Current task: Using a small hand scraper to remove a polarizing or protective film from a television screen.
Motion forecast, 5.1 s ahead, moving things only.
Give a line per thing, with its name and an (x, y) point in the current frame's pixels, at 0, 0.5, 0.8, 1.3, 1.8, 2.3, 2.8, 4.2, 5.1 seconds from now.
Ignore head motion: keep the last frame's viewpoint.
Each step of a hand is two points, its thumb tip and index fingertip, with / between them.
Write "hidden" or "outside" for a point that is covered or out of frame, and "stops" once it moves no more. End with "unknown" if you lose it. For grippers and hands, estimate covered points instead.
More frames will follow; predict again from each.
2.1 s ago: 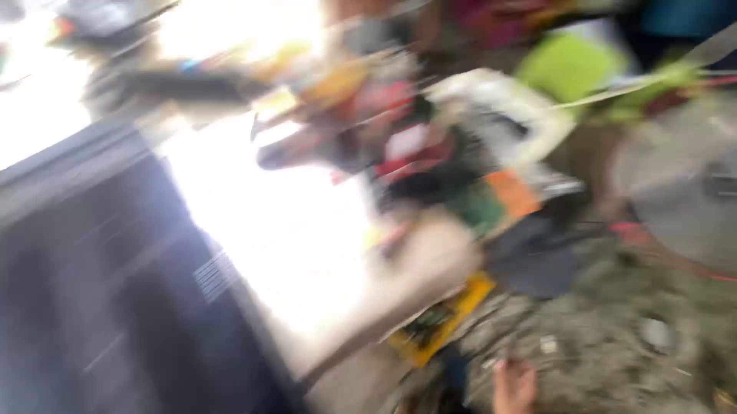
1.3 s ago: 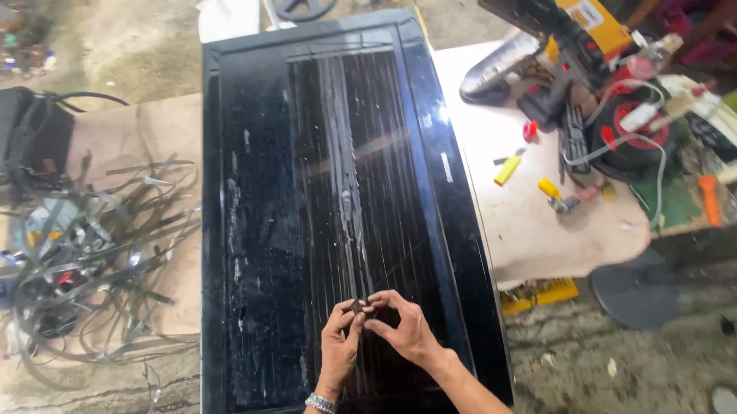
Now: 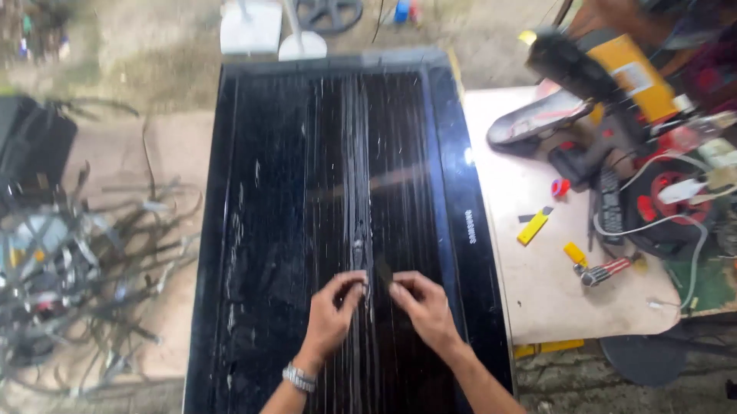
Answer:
small metal scraper blade: (385, 275) (363, 232) (349, 233) (288, 272) (267, 219) (291, 118) (301, 80) (312, 95) (307, 138)
left hand: (361, 290)/(366, 276) (340, 223)/(351, 218) (294, 228)/(285, 239) (185, 260)/(189, 261) (260, 222)/(262, 214) (283, 118)/(282, 113) (295, 78)/(295, 75) (309, 100)/(309, 98) (307, 136)/(299, 136)
right hand: (391, 291)/(386, 285) (375, 244)/(371, 238) (360, 253)/(356, 247) (309, 281)/(294, 268) (270, 227)/(268, 217) (301, 121)/(300, 116) (309, 79)/(304, 73) (316, 95)/(311, 90) (313, 138)/(307, 133)

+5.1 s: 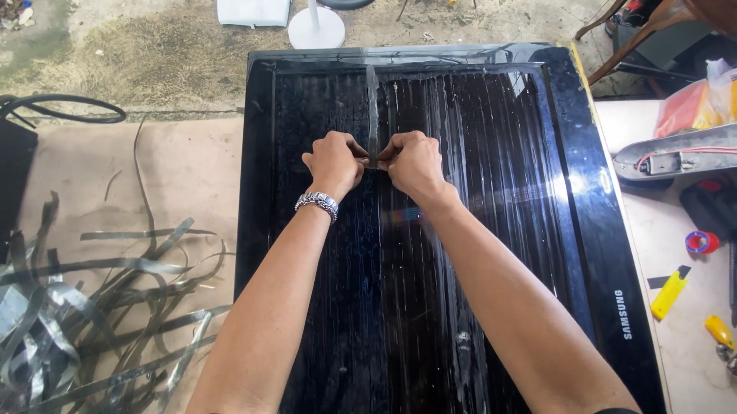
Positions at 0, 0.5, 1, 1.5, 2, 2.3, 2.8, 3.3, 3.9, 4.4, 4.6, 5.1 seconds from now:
small metal scraper blade: (373, 163) (375, 232) (379, 315) (384, 366) (387, 391) (383, 386) outside outside outside outside outside outside
long gray film strip: (373, 113) (369, 156) (373, 198) (377, 239) (377, 257) (375, 267) (378, 297) (381, 374) outside outside outside outside
left hand: (370, 159)/(359, 158) (368, 227)/(365, 231) (376, 312)/(372, 314) (374, 357)/(375, 360) (375, 386)/(374, 380) (374, 383)/(373, 381) outside outside outside outside outside outside
right hand: (385, 165)/(378, 158) (384, 229)/(381, 224) (391, 319)/(385, 314) (394, 372)/(390, 366) (400, 395)/(398, 384) (398, 389)/(399, 380) outside outside outside outside outside outside

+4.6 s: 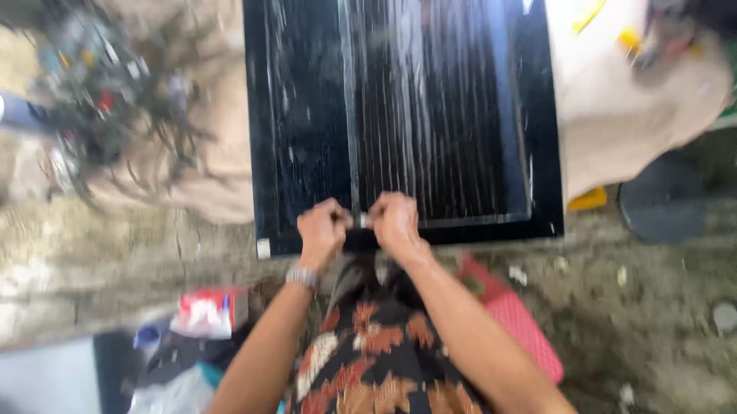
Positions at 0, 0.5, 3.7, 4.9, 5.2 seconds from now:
small metal scraper blade: (362, 220) (362, 227) (511, 147) stops
long gray film strip: (349, 103) (345, 59) hidden hidden hidden
left hand: (352, 225)/(347, 223) (359, 210)/(357, 212) (710, 132)/outside (579, 165)/(582, 60) (473, 78)/outside
right hand: (369, 224)/(370, 220) (374, 228)/(380, 231) (526, 162)/(526, 159) (523, 161)/(520, 159) (521, 162)/(519, 159)

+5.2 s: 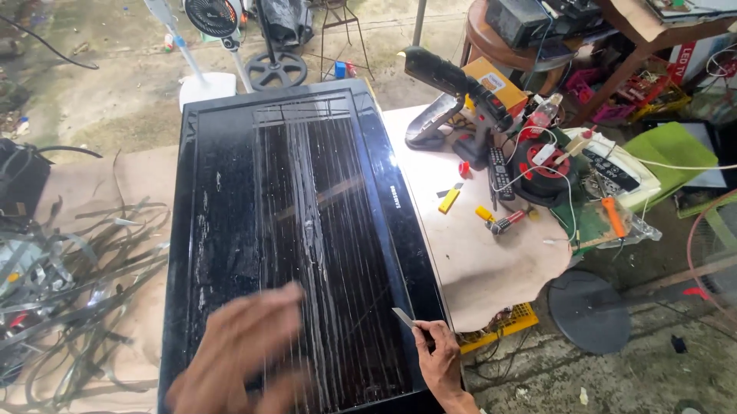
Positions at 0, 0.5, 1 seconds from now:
left hand: (267, 381)/(270, 303) (268, 376)/(240, 350) (303, 354)/(278, 323)

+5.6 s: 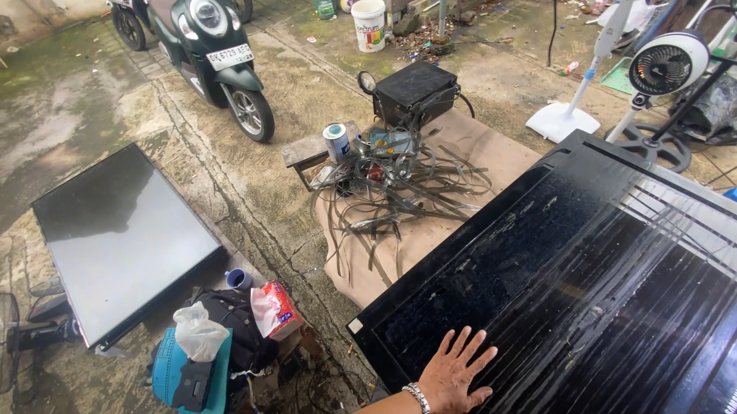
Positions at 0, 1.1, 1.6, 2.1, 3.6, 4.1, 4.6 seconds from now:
left hand: (490, 390)/(496, 347) (436, 322)/(452, 302) (450, 337)/(461, 333) (501, 316)/(500, 315) (630, 169)/(627, 166) (630, 169)/(628, 169) (622, 176)/(626, 175)

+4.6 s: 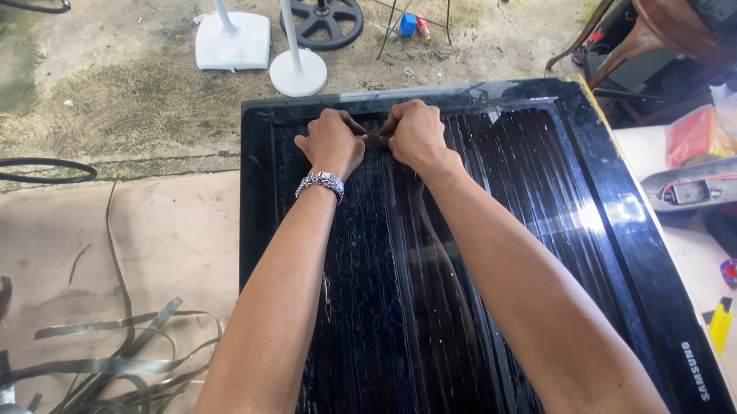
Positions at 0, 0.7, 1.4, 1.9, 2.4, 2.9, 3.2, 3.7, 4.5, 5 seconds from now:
small metal scraper blade: (374, 140) (376, 180) (384, 236) (395, 293) (399, 360) outside outside outside outside outside
long gray film strip: hidden (375, 153) (381, 180) (385, 212) (391, 257) (401, 337) (408, 385) outside outside outside
left hand: (360, 137)/(364, 133) (366, 178)/(368, 171) (372, 234)/(374, 230) (383, 290)/(383, 288) (393, 357)/(391, 356) outside outside outside outside outside
right hand: (391, 140)/(383, 132) (394, 179)/(386, 170) (401, 232)/(394, 223) (407, 291)/(402, 281) (418, 360)/(411, 348) outside outside outside outside outside

